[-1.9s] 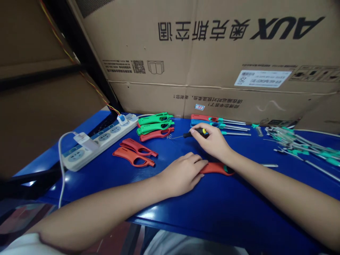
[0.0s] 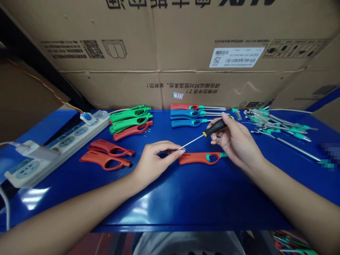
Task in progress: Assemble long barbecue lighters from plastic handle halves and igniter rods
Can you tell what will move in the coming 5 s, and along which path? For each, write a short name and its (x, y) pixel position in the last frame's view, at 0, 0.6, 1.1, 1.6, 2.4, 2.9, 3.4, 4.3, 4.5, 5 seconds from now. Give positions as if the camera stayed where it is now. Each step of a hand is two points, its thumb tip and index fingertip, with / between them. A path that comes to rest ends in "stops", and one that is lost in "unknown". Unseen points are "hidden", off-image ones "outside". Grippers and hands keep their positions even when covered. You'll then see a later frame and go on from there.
orange long lighter: (209, 158) (209, 158) (209, 158) (209, 158) (210, 160) (210, 161) (211, 159) (206, 166) stops
black and yellow screwdriver: (210, 131) (214, 147) (216, 149) (206, 150) (212, 137) (210, 140) (210, 146) (193, 142) (189, 141) (193, 140)
small screw: (181, 148) (186, 165) (195, 176) (193, 176) (188, 159) (189, 160) (190, 162) stops
left hand: (184, 152)/(184, 152) (189, 167)/(189, 169) (199, 182)/(198, 183) (198, 182)/(196, 182) (189, 168)/(193, 157) (191, 171)/(194, 158) (191, 171)/(195, 159) (190, 170)/(197, 160) (190, 171)/(196, 161) (163, 167)/(171, 155)
right hand: (221, 110)/(213, 123) (222, 139)/(214, 139) (206, 160)/(214, 124) (202, 161)/(198, 127) (205, 141)/(214, 109) (203, 146)/(211, 114) (200, 153)/(207, 123) (180, 147)/(177, 132) (191, 136)/(172, 127) (193, 136)/(179, 117)

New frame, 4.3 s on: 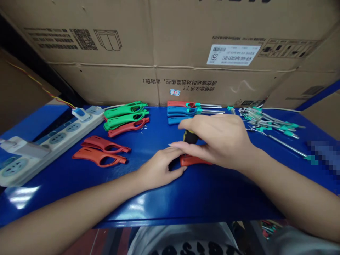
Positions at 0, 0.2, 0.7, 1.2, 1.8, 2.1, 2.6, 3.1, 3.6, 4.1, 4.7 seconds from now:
orange long lighter: (202, 161) (204, 159) (204, 160) (204, 160) (204, 160) (201, 161) (202, 160) (210, 161) (196, 157) (216, 154) (212, 154)
black and yellow screwdriver: (189, 138) (185, 137) (190, 137) (191, 139) (190, 139) (194, 143) (189, 143) (195, 141) (198, 136) (208, 132) (203, 133)
left hand: (186, 166)/(193, 157) (186, 167)/(192, 158) (159, 164)/(168, 152) (146, 139)/(149, 142) (151, 133)/(155, 130) (185, 165)/(189, 151) (186, 166)/(190, 157) (187, 165)/(190, 155) (190, 161)/(193, 152) (194, 162)/(198, 153) (196, 163)/(201, 152)
right hand: (177, 143)/(173, 128) (188, 133)/(169, 123) (190, 132)/(176, 114) (188, 136)/(180, 119) (185, 141)/(177, 123) (185, 144)/(178, 128) (194, 145)/(173, 136) (182, 144)/(175, 129) (191, 130)/(172, 122) (197, 137)/(189, 126) (202, 129)/(186, 122)

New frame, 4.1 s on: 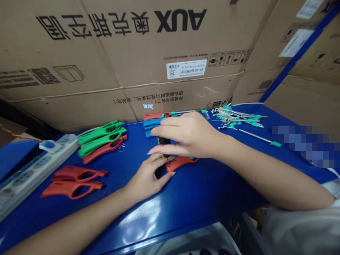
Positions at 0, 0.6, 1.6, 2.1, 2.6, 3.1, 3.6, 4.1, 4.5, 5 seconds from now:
orange long lighter: (189, 160) (185, 160) (187, 161) (188, 164) (188, 163) (177, 159) (170, 127) stops
black and yellow screwdriver: (164, 144) (157, 147) (160, 147) (156, 149) (167, 149) (216, 110) (210, 126) (210, 128) (206, 124) (206, 124)
green handle half: hidden hidden hidden hidden hidden hidden hidden hidden (106, 128) (108, 120)
green handle half: hidden hidden hidden hidden hidden hidden hidden hidden (106, 130) (108, 122)
left hand: (173, 171)/(176, 162) (174, 172)/(177, 160) (175, 174)/(177, 160) (175, 173)/(175, 164) (171, 173)/(173, 164) (158, 164)/(164, 159) (157, 131)/(160, 128) (145, 128)/(145, 120) (98, 137)/(105, 129) (107, 132)/(107, 127)
right hand: (152, 151)/(151, 141) (156, 143)/(144, 139) (157, 148)/(153, 141) (157, 147)/(142, 142) (168, 143)/(166, 144) (212, 111)/(209, 109) (208, 128)/(205, 122) (206, 130)/(204, 121) (202, 126)/(200, 118) (196, 126)/(192, 117)

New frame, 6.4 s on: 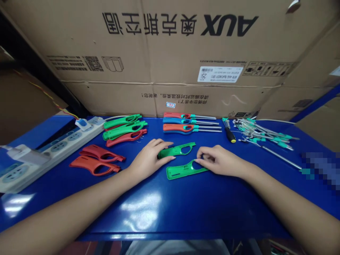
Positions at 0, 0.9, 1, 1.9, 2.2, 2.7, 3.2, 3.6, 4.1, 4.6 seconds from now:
green handle half: (186, 170) (183, 169) (180, 166) (174, 165) (178, 160) (179, 162) (176, 162) stops
metal igniter rod with wires and teal tip: (279, 156) (280, 157) (282, 158) (203, 165) (198, 168) (197, 172) (191, 170) (187, 156) (196, 154) (196, 162)
left hand: (175, 158)/(174, 145) (177, 173)/(178, 166) (175, 171)/(176, 164) (182, 168)/(186, 154) (182, 171)/(185, 166) (183, 174)/(187, 172) (186, 172)/(186, 171) (182, 171)/(183, 154) (175, 162)/(181, 154) (177, 164)/(183, 156)
right hand: (195, 161)/(199, 161) (268, 147)/(267, 146) (267, 143)/(266, 143) (194, 166)/(186, 161) (190, 171)/(188, 169) (190, 176)/(188, 173) (192, 174)/(187, 166) (201, 161)/(189, 156) (200, 158)/(192, 155) (200, 165)/(192, 164)

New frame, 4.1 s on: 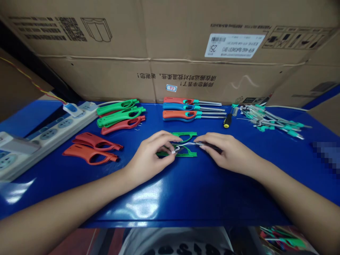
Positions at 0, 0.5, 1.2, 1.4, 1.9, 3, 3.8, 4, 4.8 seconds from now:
metal igniter rod with wires and teal tip: (200, 144) (200, 152) stops
left hand: (176, 152)/(183, 143) (179, 154)/(185, 145) (172, 146)/(178, 145) (173, 147)/(179, 145) (175, 148)/(179, 145) (176, 152)/(179, 150) (171, 150)/(176, 151) (172, 151)/(178, 151) (172, 152)/(175, 152)
right hand: (204, 147)/(194, 144) (203, 155)/(195, 153) (199, 153)/(199, 155) (198, 153)/(198, 154) (198, 153)/(197, 155) (199, 153)/(196, 154) (201, 154)/(200, 157) stops

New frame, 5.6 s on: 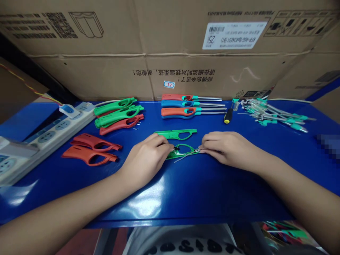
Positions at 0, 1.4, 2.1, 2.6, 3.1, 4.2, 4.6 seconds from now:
green handle half: (176, 152) (176, 150) (177, 150) (183, 160) (185, 159) (186, 157) (181, 154)
metal igniter rod with wires and teal tip: (200, 150) (200, 150) (201, 149) (214, 154) (215, 153) (212, 156) (209, 152)
left hand: (172, 150)/(172, 149) (171, 150)/(173, 147) (172, 155)/(177, 148) (184, 166)/(188, 150) (185, 166)/(189, 156) (178, 165)/(188, 154) (174, 162)/(179, 153)
right hand: (202, 150)/(202, 154) (202, 149)/(203, 153) (203, 152)/(200, 152) (193, 155)/(191, 156) (196, 155)/(194, 156) (209, 155)/(212, 154) (202, 154)/(209, 154)

